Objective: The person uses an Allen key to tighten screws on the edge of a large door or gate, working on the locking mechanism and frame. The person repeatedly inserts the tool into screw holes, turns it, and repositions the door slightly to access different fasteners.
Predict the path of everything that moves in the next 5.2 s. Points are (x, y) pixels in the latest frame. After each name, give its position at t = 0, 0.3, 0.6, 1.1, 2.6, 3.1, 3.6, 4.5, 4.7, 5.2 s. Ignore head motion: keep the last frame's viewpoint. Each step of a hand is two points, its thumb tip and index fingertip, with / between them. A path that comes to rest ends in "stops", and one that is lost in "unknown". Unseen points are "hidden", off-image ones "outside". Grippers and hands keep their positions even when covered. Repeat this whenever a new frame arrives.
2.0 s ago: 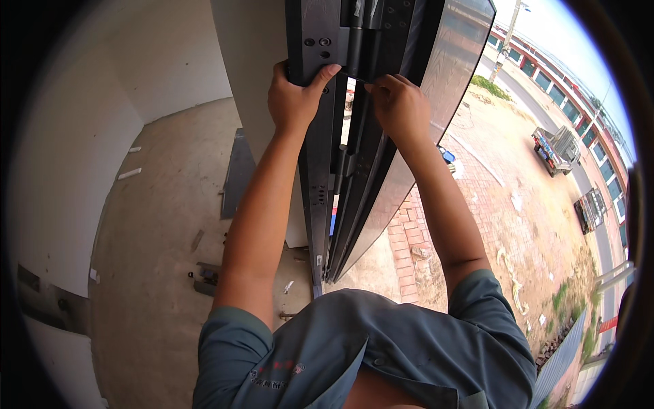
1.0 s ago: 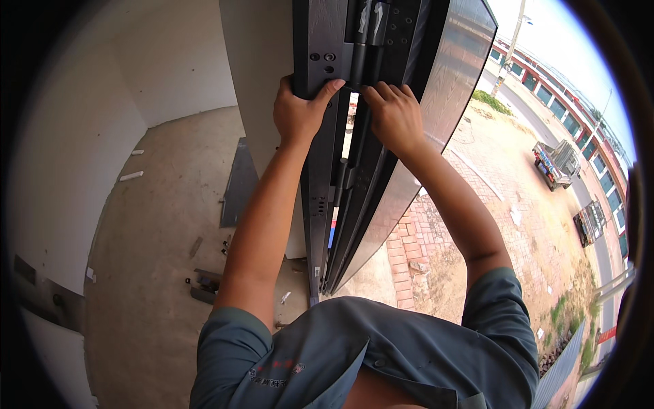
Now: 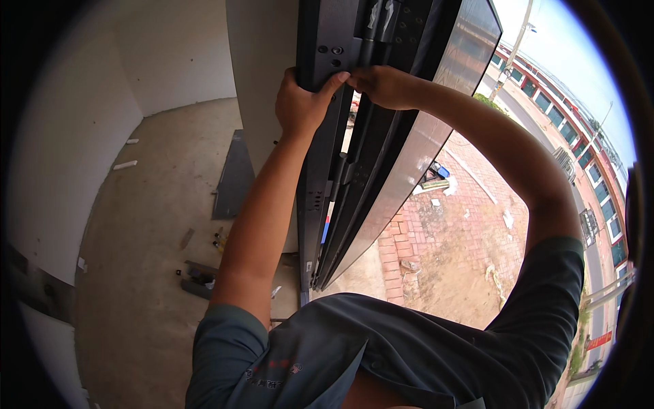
left hand: (345, 77)/(309, 76) (345, 76)/(306, 72) (346, 76)/(308, 75) (343, 75)/(308, 76) (329, 74)/(302, 74) (341, 83)/(304, 78) stops
right hand: (351, 82)/(350, 85) (347, 82)/(347, 87) (354, 85)/(349, 84) (365, 70)/(353, 74) (344, 104)/(338, 110) (338, 100)/(334, 123) (344, 97)/(351, 122) (337, 109)/(346, 119) (336, 107)/(343, 110) (337, 98)/(347, 120)

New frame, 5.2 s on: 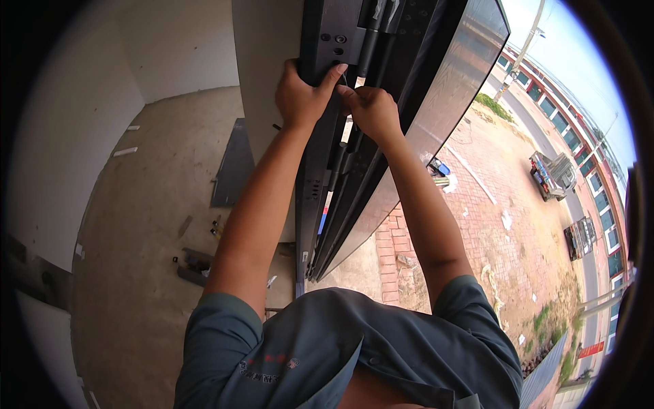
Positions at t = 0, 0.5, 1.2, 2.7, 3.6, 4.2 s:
thin black Allen key: (345, 81) (350, 75) (360, 108) (348, 87) (345, 84) (366, 88)
large black Allen key: (277, 127) (278, 127) (276, 126) (346, 141) (353, 129) (365, 133)
left hand: (345, 68)/(309, 67) (342, 66)/(309, 65) (323, 60)/(306, 65) (345, 67)/(358, 79) (337, 67)/(361, 70) (349, 63)/(366, 74)
right hand: (339, 88)/(349, 110) (351, 82)/(368, 97) (359, 98)/(361, 105) (365, 85)/(357, 88) (357, 107)/(349, 81) (366, 99)/(372, 93)

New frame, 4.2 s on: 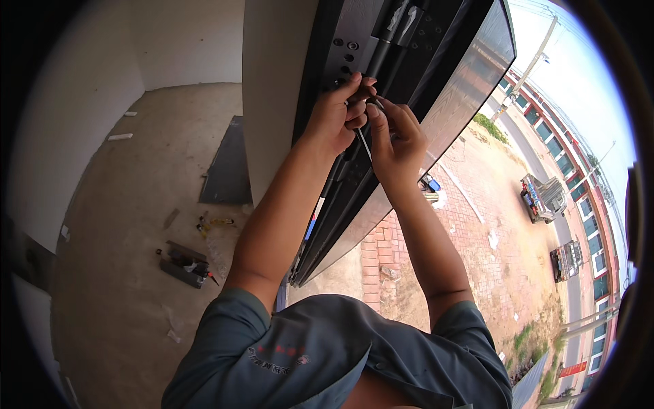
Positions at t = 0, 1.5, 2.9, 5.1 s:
thin black Allen key: (370, 98) (362, 90) (355, 93) (231, 326)
large black Allen key: (364, 143) (378, 158) (357, 147) hidden
left hand: (356, 72)/(371, 85) (346, 66)/(366, 69) (353, 66)/(366, 81) (233, 324)/(236, 330)
right hand: (369, 110)/(375, 104) (345, 108)/(363, 81) (364, 126)/(364, 94) (340, 314)/(343, 310)

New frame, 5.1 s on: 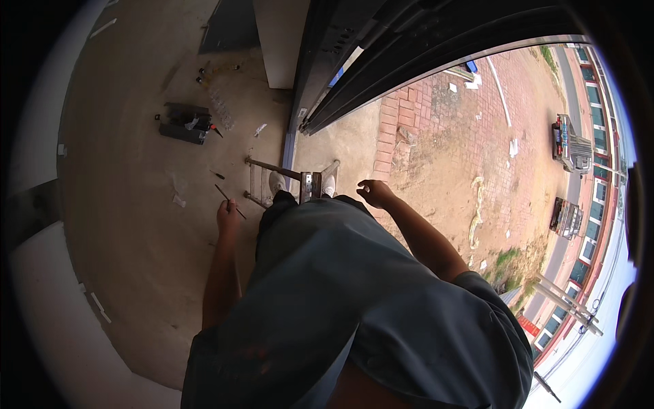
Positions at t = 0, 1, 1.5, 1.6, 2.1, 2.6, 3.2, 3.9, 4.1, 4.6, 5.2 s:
thin black Allen key: (230, 201) (274, 156) (283, 163) (286, 159) (272, 166) (252, 137) (271, 114) hidden hidden hidden hidden
large black Allen key: hidden hidden hidden hidden hidden hidden (298, 164) (542, 87) hidden hidden hidden
left hand: (232, 198)/(236, 205) (280, 155)/(273, 166) (291, 160)/(282, 166) (294, 160)/(285, 167) (278, 168)/(273, 173) (255, 137)/(264, 145) (265, 110)/(285, 116) unknown
right hand: (357, 192)/(360, 186) (342, 236)/(341, 234) (485, 284)/(489, 271) (496, 341)/(501, 333) (523, 248)/(540, 249) (314, 130)/(309, 125) (302, 176)/(299, 177) (530, 73)/(502, 67) unknown

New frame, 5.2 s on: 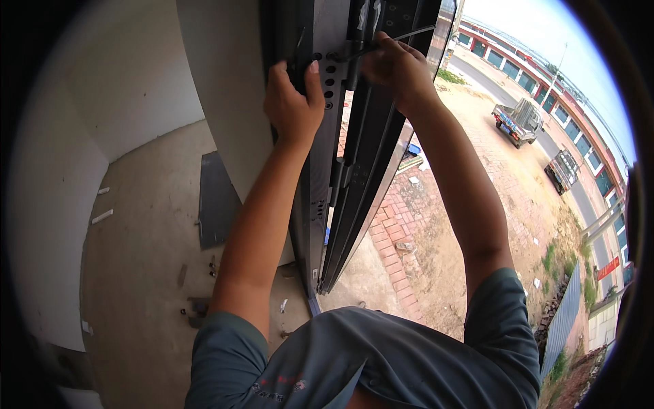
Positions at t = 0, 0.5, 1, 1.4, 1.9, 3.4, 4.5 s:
thin black Allen key: (297, 51) (301, 50) (303, 50) (298, 50) (305, 49) (252, 123) outside
large black Allen key: (386, 42) (378, 48) (370, 77) (333, 99) (337, 99) (304, 97) (248, 32)
left hand: (317, 65)/(294, 61) (320, 66)/(295, 64) (320, 65)/(297, 63) (300, 67)/(294, 65) (305, 65)/(292, 61) (264, 129)/(256, 125) outside
right hand: (380, 36)/(372, 46) (384, 49)/(403, 28) (377, 86)/(396, 99) (321, 118)/(312, 134) (326, 134)/(332, 134) (278, 107)/(266, 130) (400, 285)/(402, 288)

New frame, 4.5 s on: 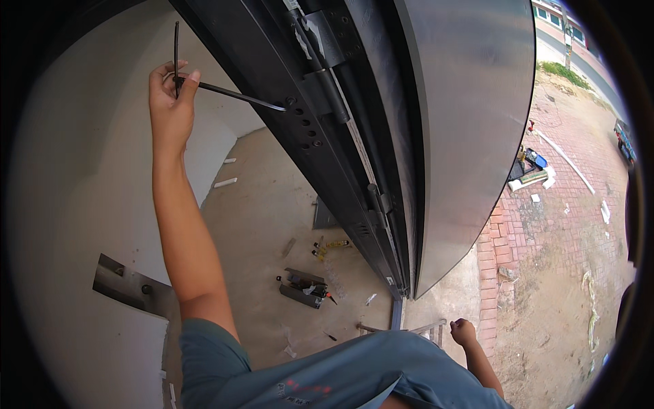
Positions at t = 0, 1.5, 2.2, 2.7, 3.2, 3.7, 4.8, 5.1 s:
thin black Allen key: (176, 61) (380, 55) (365, 201) (270, 200) (209, 155) (242, 116) (401, 286) (419, 294)
large black Allen key: (227, 93) (370, 88) (296, 157) (236, 163) (205, 133) (229, 126) (236, 122) (229, 122)
left hand: (198, 69)/(181, 60) (370, 60)/(404, 53) (358, 187)/(365, 177) (261, 191)/(266, 190) (198, 145)/(206, 144) (235, 127)/(209, 131) (371, 271)/(364, 258) (206, 124)/(216, 131)
right hand: (450, 323)/(453, 326) (430, 326)/(432, 328) (428, 334)/(428, 336) (432, 338)/(433, 340) (427, 332)/(429, 334) (433, 330)/(434, 333) (412, 276)/(400, 287) (430, 281)/(419, 294)

